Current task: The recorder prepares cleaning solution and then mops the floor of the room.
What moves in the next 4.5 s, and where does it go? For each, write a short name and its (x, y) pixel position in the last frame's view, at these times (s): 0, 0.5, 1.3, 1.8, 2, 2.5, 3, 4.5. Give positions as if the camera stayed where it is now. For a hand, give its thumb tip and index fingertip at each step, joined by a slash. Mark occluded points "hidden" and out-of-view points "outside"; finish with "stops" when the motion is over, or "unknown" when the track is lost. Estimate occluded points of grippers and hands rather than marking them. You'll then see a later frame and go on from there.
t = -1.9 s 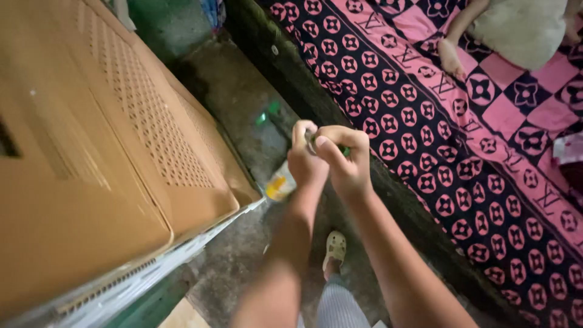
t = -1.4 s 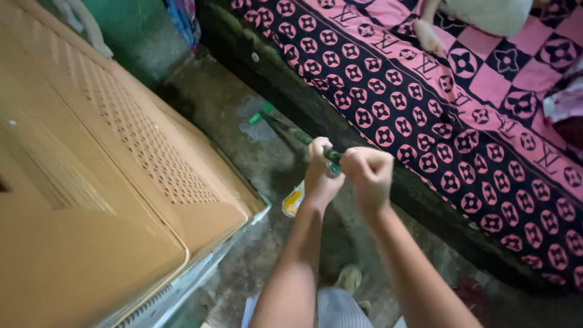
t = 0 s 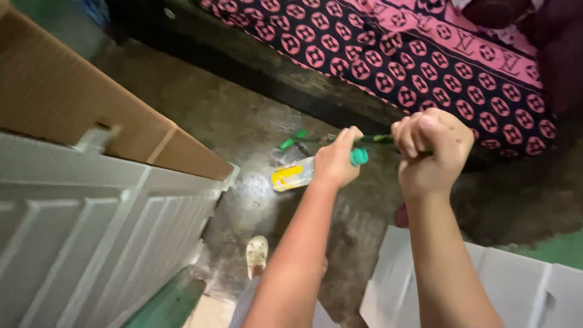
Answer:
green-handled string mop: (333, 138) (272, 152) (303, 165) (358, 200) (362, 203) (363, 231) (363, 265) outside
clear plastic bottle with yellow label and teal cap: (310, 170) (263, 182) (296, 196) (334, 227) (370, 215) (348, 248) (358, 278) outside
left hand: (358, 162)/(359, 137) (306, 169)/(306, 150) (339, 179)/(328, 155) (381, 204)/(377, 183) (388, 213)/(389, 181) (413, 247)/(421, 209) (408, 278)/(410, 255) outside
right hand: (429, 120)/(430, 148) (381, 141)/(377, 163) (394, 135)/(401, 169) (445, 167)/(442, 193) (455, 163)/(450, 189) (456, 198)/(453, 228) (443, 242)/(435, 267) outside

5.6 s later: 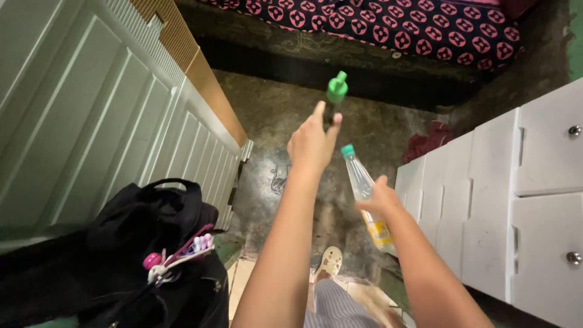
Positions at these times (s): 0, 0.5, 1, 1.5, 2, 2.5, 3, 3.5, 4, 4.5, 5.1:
green-handled string mop: (326, 117) (327, 134) (327, 162) (316, 173) (341, 163) (345, 146) (366, 150) (330, 144) (372, 196) (393, 200) (415, 198)
clear plastic bottle with yellow label and teal cap: (368, 199) (365, 192) (347, 211) (366, 198) (389, 193) (391, 184) (405, 211) (433, 216) (441, 211) (437, 208) (474, 256)
left hand: (341, 113)/(320, 101) (343, 118)/(338, 121) (341, 147)/(336, 152) (329, 164)/(331, 147) (354, 158)/(351, 147) (357, 142)/(354, 134) (379, 148)/(376, 141) (342, 141)/(342, 133) (383, 193)/(376, 193) (410, 186)/(407, 190) (427, 198)/(432, 174)
right hand: (356, 202)/(376, 182) (351, 194)/(370, 187) (330, 205)/(350, 197) (343, 206)/(354, 191) (381, 191)/(383, 186) (382, 196)/(397, 186) (392, 219)/(402, 204) (423, 212)/(426, 205) (433, 213)/(435, 208) (424, 214)/(440, 207) (466, 248)/(468, 242)

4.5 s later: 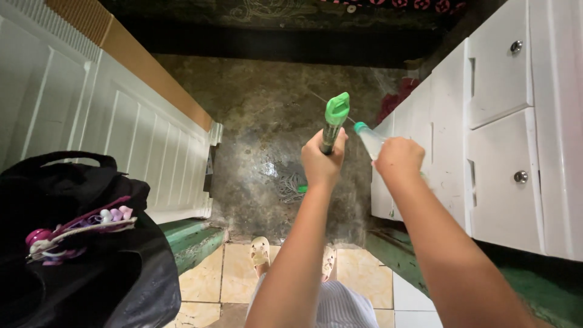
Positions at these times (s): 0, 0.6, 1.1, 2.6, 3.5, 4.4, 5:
green-handled string mop: (326, 148) (351, 144) (314, 148) (246, 213) (290, 221) (284, 230) (264, 203)
clear plastic bottle with yellow label and teal cap: (388, 155) (431, 198) (426, 205) (364, 226) (282, 195) (279, 209) (257, 225)
left hand: (340, 130)/(340, 136) (364, 142)/(364, 115) (324, 147)/(334, 121) (250, 203)/(268, 200) (302, 213)/(249, 186) (311, 214)/(283, 191) (270, 210)/(263, 191)
right hand: (376, 164)/(391, 154) (422, 191)/(425, 186) (422, 196)/(425, 195) (351, 228)/(358, 216) (280, 208)/(286, 181) (252, 221)/(254, 209) (369, 162)/(321, 177)

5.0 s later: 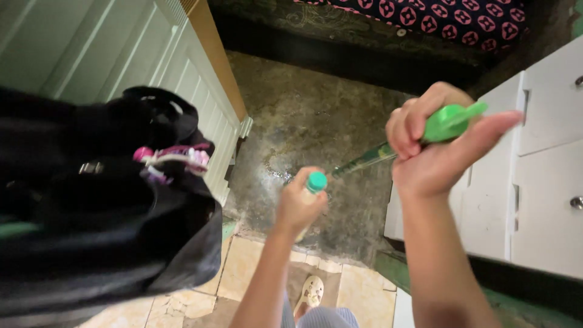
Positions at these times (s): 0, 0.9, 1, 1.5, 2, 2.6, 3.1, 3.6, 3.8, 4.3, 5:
green-handled string mop: (364, 160) (314, 105) (315, 99) (333, 75) (325, 83) (294, 86) (299, 71) (301, 67) (312, 57) (340, 54) (371, 78)
clear plastic bottle with yellow label and teal cap: (307, 204) (315, 156) (312, 148) (330, 112) (327, 124) (287, 125) (315, 106) (300, 112) (297, 103) (347, 92) (375, 108)
left hand: (323, 192)/(319, 172) (356, 127)/(347, 110) (338, 120)/(316, 103) (364, 105)/(355, 75) (358, 110)/(335, 86) (319, 121)/(314, 96) (344, 91)/(319, 74) (301, 80)/(308, 78) (324, 87)/(317, 66) (351, 75)/(344, 62) (370, 104)/(369, 107)
right hand: (514, 118)/(423, 146) (343, 104)/(346, 108) (341, 108)/(343, 114) (412, 44)/(413, 63) (382, 30)/(392, 42) (343, 100)/(344, 105) (352, 49)/(355, 61) (307, 82)/(307, 84) (322, 67)/(322, 72) (349, 50)/(351, 54) (365, 68)/(366, 71)

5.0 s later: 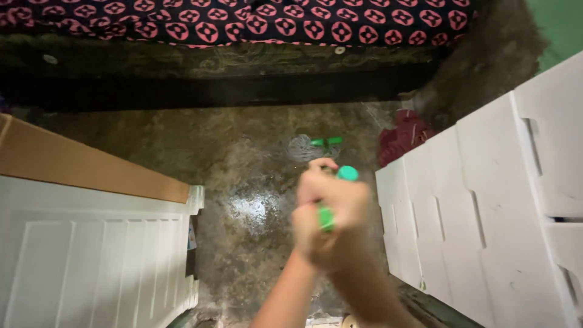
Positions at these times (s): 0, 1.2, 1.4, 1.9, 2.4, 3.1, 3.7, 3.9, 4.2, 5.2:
green-handled string mop: (326, 169) (422, 166) (426, 160) (464, 177) (479, 258) outside (308, 255) (297, 242) (295, 255) outside
clear plastic bottle with yellow label and teal cap: (343, 182) (377, 197) (373, 184) (400, 206) (401, 274) outside (282, 272) (266, 263) (259, 270) outside
left hand: (334, 181)/(334, 180) (419, 184)/(413, 160) (419, 189)/(425, 158) (460, 201)/(453, 160) (472, 267)/(455, 220) (385, 323)/(360, 298) (324, 240)/(309, 212) (314, 237)/(299, 214) (303, 246)/(292, 225) (376, 324)/(351, 289)
right hand: (311, 206)/(315, 212) (462, 211)/(458, 220) (470, 203)/(465, 215) (565, 193)/(561, 210) outside outside (336, 320)/outside (344, 286)/(354, 308) (362, 279)/(377, 314) outside

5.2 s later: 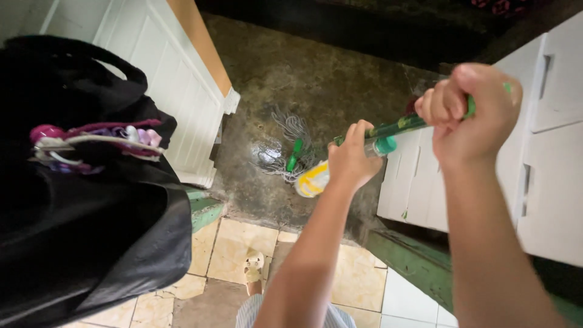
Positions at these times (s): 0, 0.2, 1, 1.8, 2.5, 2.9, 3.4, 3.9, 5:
green-handled string mop: (372, 133) (369, 140) (280, 179) (363, 213) (270, 209) (318, 240) (379, 282) (323, 301) outside
clear plastic bottle with yellow label and teal cap: (333, 170) (325, 170) (253, 205) (332, 234) (237, 224) (281, 249) (340, 280) (290, 287) (355, 324)
left hand: (377, 160)/(367, 128) (370, 169)/(372, 138) (294, 197)/(282, 167) (374, 224)/(367, 203) (278, 219)/(274, 194) (326, 249)/(319, 217) (383, 283)/(379, 251) (332, 310)/(338, 275) outside/(404, 325)
right hand: (459, 75)/(468, 122) (473, 94)/(466, 136) (295, 149)/(308, 181) (403, 201)/(404, 234) (308, 207)/(319, 237) (371, 236)/(392, 274) (425, 301)/outside outside outside

